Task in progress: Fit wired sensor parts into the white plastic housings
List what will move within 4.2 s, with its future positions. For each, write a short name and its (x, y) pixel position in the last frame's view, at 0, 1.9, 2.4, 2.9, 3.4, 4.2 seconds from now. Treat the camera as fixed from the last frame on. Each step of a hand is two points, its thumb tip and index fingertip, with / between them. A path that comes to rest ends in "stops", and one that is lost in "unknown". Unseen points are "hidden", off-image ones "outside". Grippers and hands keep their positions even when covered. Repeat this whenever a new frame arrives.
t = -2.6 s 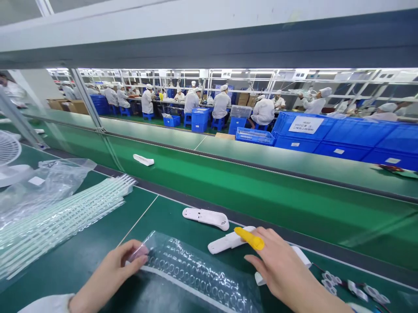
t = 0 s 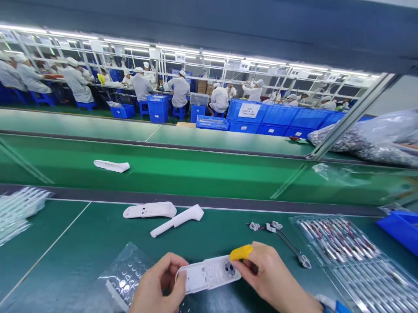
white plastic housing: (209, 274) (205, 297) (204, 297) (226, 188) stops
clear plastic sheet of round films: (127, 278) (127, 278) (127, 278) (149, 295) (164, 288) (158, 296)
right hand: (232, 258)/(244, 277) (236, 291)/(226, 264) (234, 290)/(225, 265) (242, 197)/(238, 190) (196, 248)/(190, 245) (175, 270)/(168, 280)

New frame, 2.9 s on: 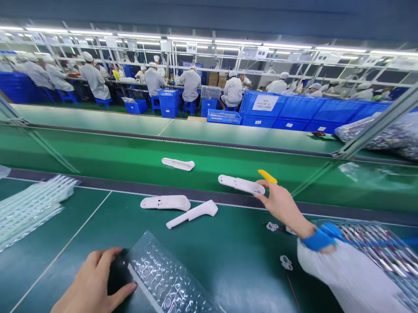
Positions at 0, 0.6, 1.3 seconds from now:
clear plastic sheet of round films: (167, 280) (183, 277) (176, 285)
left hand: (131, 268)/(125, 253) (168, 275)/(162, 275) (175, 276)/(174, 283)
right hand: (259, 194)/(255, 187) (213, 242)/(207, 239) (191, 261)/(185, 270)

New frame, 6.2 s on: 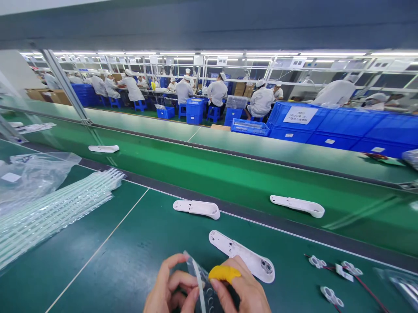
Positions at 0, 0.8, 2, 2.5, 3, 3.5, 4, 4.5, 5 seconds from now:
white plastic housing: (242, 256) (229, 266) (233, 282) (232, 281) (234, 261) (246, 190) (270, 200) stops
clear plastic sheet of round films: (204, 285) (191, 269) hidden hidden hidden (199, 282) (194, 283) (190, 286) (175, 271)
right hand: (218, 271)/(213, 277) (239, 255)/(235, 257) (259, 272)/(250, 280) (272, 272)/(250, 271) (260, 257)/(248, 238) (256, 198)/(255, 190) (204, 274)/(197, 279) (199, 274)/(195, 284) (209, 221)/(205, 223)

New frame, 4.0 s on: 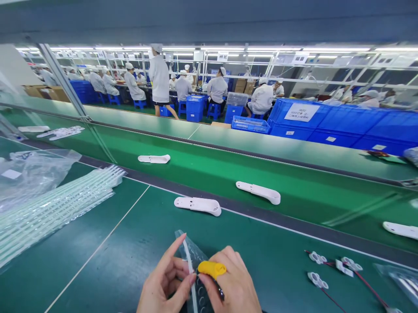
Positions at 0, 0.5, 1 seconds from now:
clear plastic sheet of round films: (196, 278) (192, 281) (177, 267)
left hand: (190, 270)/(183, 235) (187, 269)/(186, 241) (169, 254)/(177, 252)
right hand: (205, 269)/(199, 274) (200, 269)/(196, 279) (210, 218)/(206, 219)

